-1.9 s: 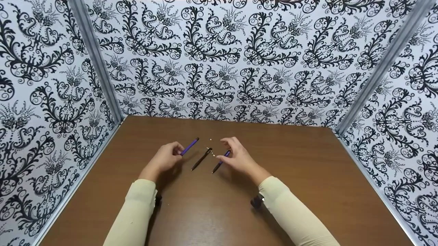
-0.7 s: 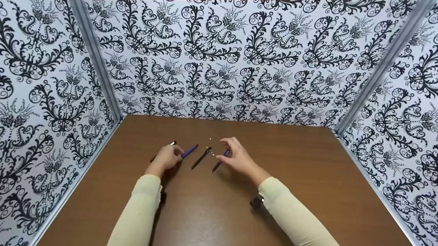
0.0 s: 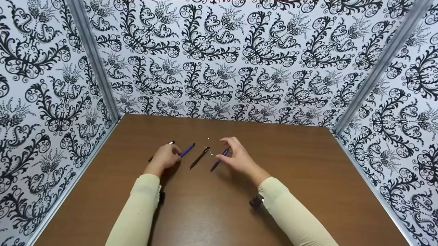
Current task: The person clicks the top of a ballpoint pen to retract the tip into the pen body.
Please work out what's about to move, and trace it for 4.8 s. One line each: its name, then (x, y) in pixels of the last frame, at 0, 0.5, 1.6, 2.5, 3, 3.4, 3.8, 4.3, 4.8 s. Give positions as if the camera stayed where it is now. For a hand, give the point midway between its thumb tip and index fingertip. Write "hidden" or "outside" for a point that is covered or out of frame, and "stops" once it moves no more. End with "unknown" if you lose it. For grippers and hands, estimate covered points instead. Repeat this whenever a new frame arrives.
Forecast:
black ballpoint pen: (200, 158) (200, 158) (200, 158) (200, 158) (200, 157) (200, 157) (202, 155) (211, 148) (221, 147)
left hand: (181, 158) (185, 153) (197, 158) (199, 161) (199, 163) (199, 162) (201, 160) (209, 156) (218, 156)
right hand: (219, 151) (223, 151) (218, 149) (212, 148) (211, 148) (211, 148) (213, 146) (221, 142) (233, 138)

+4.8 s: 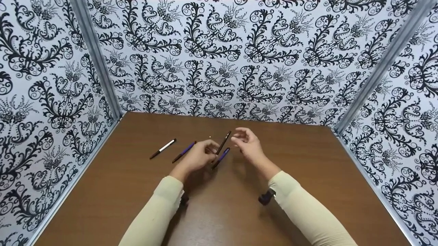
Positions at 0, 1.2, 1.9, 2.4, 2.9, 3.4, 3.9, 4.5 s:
black ballpoint pen: (222, 145) (233, 146) (232, 147) (234, 146) (235, 147) (234, 146) (231, 147) (214, 148)
left hand: (220, 155) (232, 156) (233, 156) (234, 156) (234, 156) (234, 156) (229, 157) (211, 157)
right hand: (235, 137) (237, 133) (235, 134) (236, 134) (236, 134) (237, 134) (236, 135) (230, 145)

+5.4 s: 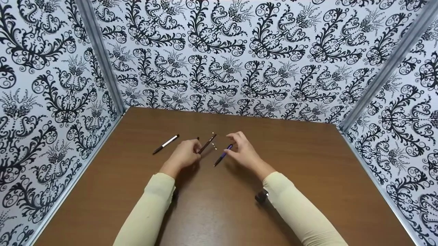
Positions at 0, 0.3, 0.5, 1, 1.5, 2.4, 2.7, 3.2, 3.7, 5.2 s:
left hand: (201, 155) (199, 154) (199, 154) (199, 155) (198, 154) (199, 153) (201, 152) (214, 154) (220, 157) (222, 160)
right hand: (227, 146) (226, 146) (226, 146) (226, 146) (226, 146) (228, 146) (229, 146) (237, 147) (242, 148) (236, 147)

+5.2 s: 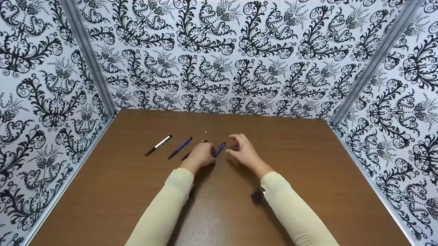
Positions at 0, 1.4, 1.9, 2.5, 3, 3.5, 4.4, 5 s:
blue ballpoint pen: (218, 152) (225, 143) (230, 140) (233, 141) stops
left hand: (216, 158) (223, 151) (228, 149) (233, 149) stops
right hand: (229, 146) (236, 136) (238, 134) (237, 130) stops

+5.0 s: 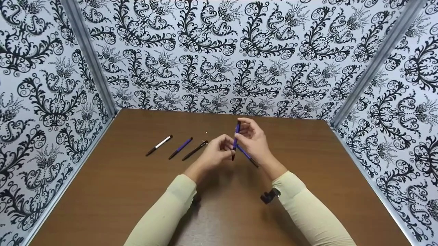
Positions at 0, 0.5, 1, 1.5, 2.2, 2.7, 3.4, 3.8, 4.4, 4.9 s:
blue ballpoint pen: (235, 141) (233, 143) (231, 144) (226, 145) (218, 150) (216, 151) (210, 152) stops
left hand: (236, 151) (233, 153) (228, 154) (223, 155) (214, 157) (212, 158) (207, 158) stops
right hand: (238, 129) (237, 132) (239, 135) (241, 139) (241, 145) (242, 147) stops

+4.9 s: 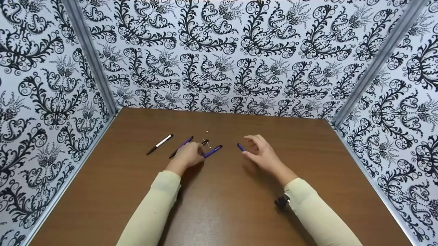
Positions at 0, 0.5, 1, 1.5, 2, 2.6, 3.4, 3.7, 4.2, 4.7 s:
blue ballpoint pen: (242, 148) (242, 148) (242, 148) (243, 154) (243, 154) (243, 156) (237, 143) (235, 142) (229, 143) (226, 143)
left hand: (205, 158) (209, 153) (210, 154) (209, 155) (209, 155) (209, 154) (219, 148) (222, 141) (225, 131) (229, 128)
right hand: (245, 147) (248, 149) (252, 157) (251, 159) (251, 160) (252, 160) (246, 150) (243, 149) (237, 149) (234, 149)

